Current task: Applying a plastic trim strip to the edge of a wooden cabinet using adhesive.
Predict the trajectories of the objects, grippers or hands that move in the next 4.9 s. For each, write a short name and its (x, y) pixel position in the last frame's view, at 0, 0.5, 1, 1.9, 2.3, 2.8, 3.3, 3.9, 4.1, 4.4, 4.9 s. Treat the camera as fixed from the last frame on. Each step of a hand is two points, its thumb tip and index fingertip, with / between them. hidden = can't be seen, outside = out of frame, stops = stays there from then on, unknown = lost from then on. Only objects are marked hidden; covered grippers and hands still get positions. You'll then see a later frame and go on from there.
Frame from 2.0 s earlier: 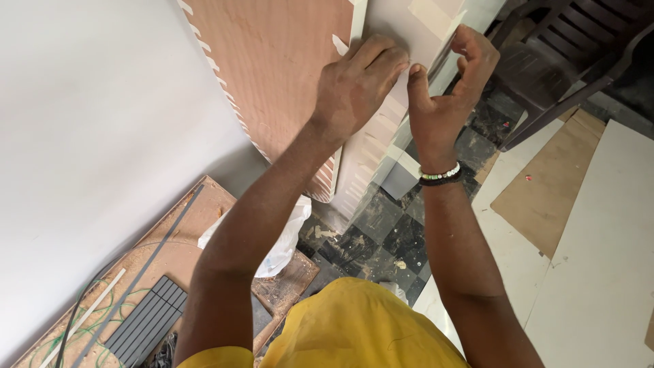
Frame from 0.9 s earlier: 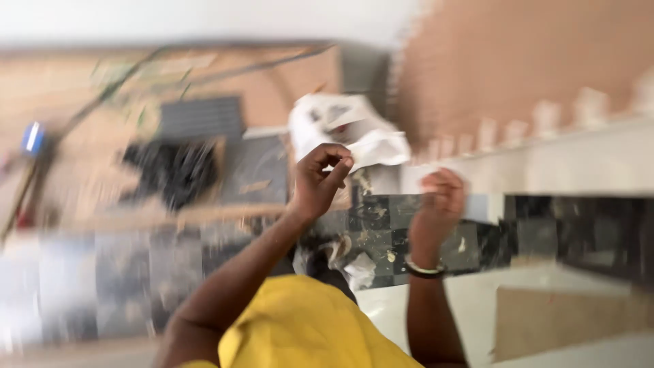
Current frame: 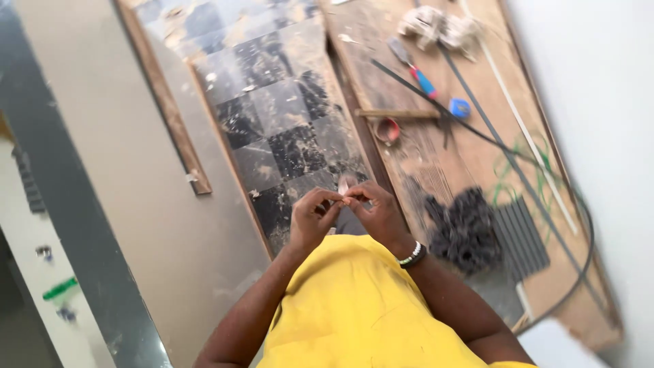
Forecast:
small piece of masking tape: (342, 195) (267, 267) (266, 200) outside outside outside outside outside outside outside outside
left hand: (342, 203)/(341, 197) (273, 248)/(271, 241) (199, 257)/(206, 250) (36, 226)/(46, 225) outside outside outside outside outside outside outside
right hand: (346, 200)/(347, 194) (280, 248)/(280, 243) (274, 182)/(275, 176) outside outside outside outside outside outside outside outside

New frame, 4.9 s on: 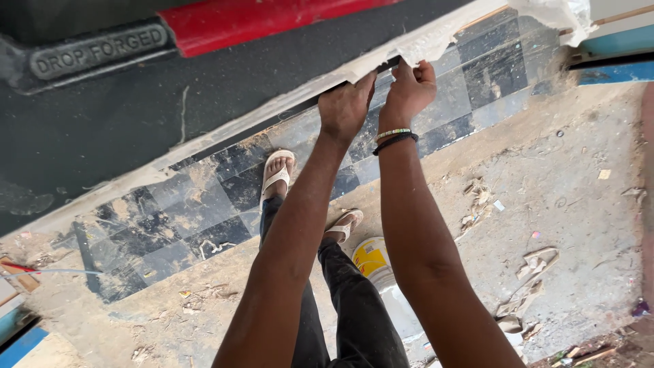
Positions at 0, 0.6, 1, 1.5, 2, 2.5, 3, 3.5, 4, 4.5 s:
small piece of masking tape: (406, 59) (395, 57) (389, 55) (379, 53) (377, 50) (374, 47) (382, 53) stops
left hand: (372, 77)/(373, 68) (368, 94)/(356, 98) (366, 90)/(356, 92) (362, 74)/(359, 70) (360, 77)/(361, 71) (362, 72)/(357, 67) (360, 70)/(356, 57) (291, 192)/(285, 183) (234, 148)/(217, 139) (229, 112)/(219, 103)
right hand: (407, 57)/(411, 55) (410, 58)/(417, 56) (409, 63)/(419, 53) (411, 60)/(410, 55) (394, 62)/(389, 46) (396, 47)/(402, 47) (398, 58)/(398, 55) (388, 77)/(415, 44) (350, 179)/(350, 171) (334, 209)/(334, 201)

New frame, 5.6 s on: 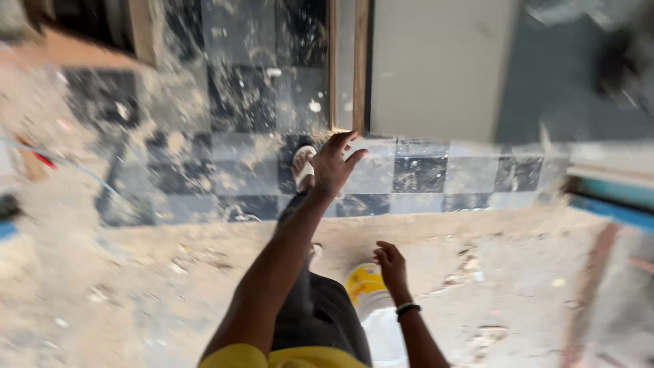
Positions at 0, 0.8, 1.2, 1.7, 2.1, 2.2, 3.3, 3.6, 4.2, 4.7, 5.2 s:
left hand: (365, 151)/(355, 135) (432, 319)/(428, 307) (376, 246)/(375, 244) (301, 145)/(294, 185) (338, 170)/(374, 221) (339, 177)/(363, 221) (285, 169)/(313, 195) (286, 142)/(311, 188) (277, 212)/(275, 214) (262, 227)/(254, 232) (288, 284)/(293, 288)
right hand: (377, 247)/(376, 240) (430, 333)/(413, 309) (377, 320)/(378, 265) (273, 225)/(297, 182) (334, 227)/(347, 190) (347, 224)/(355, 193) (309, 194)/(309, 188) (303, 183)/(308, 185) (278, 224)/(290, 222) (260, 276)/(269, 275) (309, 317)/(303, 314)

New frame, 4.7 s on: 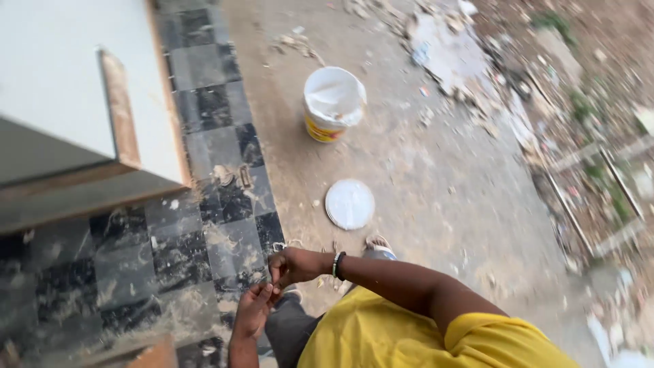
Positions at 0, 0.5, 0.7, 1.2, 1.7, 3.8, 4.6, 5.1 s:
dark grey plastic trim strip: hidden hidden hidden hidden hidden outside (511, 254) (451, 290)
left hand: (265, 282)/(273, 285) (291, 267)/(296, 263) (292, 273)/(303, 278) (361, 299)/(355, 316) (336, 300)/(303, 323) (256, 259)/(258, 252) (407, 190)/(402, 181) (380, 247)/(374, 234)
right hand: (276, 290)/(276, 285) (299, 259)/(299, 262) (302, 263)/(303, 270) (352, 228)/(355, 228) (382, 206)/(386, 207) (353, 198)/(355, 197) (405, 125)/(374, 151) (350, 129)/(343, 135)

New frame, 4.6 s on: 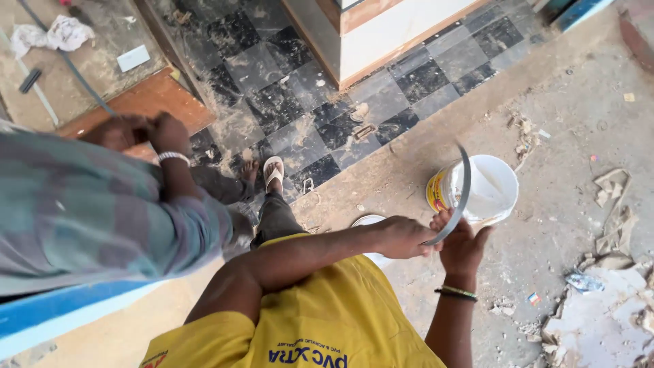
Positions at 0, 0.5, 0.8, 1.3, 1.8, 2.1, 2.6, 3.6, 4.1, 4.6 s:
dark grey plastic trim strip: (465, 189) (386, 210) (362, 217) (360, 218) (349, 177) (369, 127) (381, 91) (393, 125) stops
left hand: (429, 253)/(436, 247) (363, 247)/(372, 238) (339, 250)/(348, 239) (315, 241)/(325, 227) (262, 208)/(266, 204) (261, 167)/(261, 166) (311, 104)/(309, 107) (340, 50)/(336, 41) (332, 54)/(332, 52) (329, 63)/(321, 61)
right hand: (495, 228)/(450, 210) (459, 181)/(450, 176) (412, 178)/(401, 180) (372, 201)/(370, 198) (429, 137)/(427, 137) (476, 86)/(473, 82) (450, 63)/(449, 61) (411, 94)/(405, 97) stops

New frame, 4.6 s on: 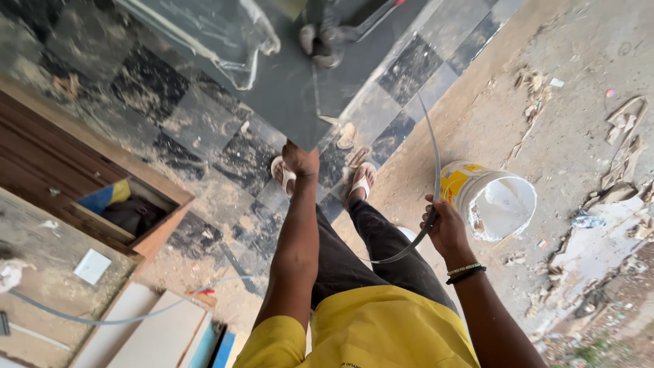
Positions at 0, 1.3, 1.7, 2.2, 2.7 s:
dark grey plastic trim strip: (411, 248) (377, 238) (322, 245) (320, 152) (338, 125)
left hand: (315, 136)/(302, 135) (310, 294)/(309, 290) (259, 301)/(257, 296) (296, 174)/(295, 174) (312, 148)/(309, 150)
right hand: (439, 200)/(429, 197) (464, 184)/(468, 186) (401, 181)/(402, 185) (396, 91)/(394, 91) (380, 77)/(378, 80)

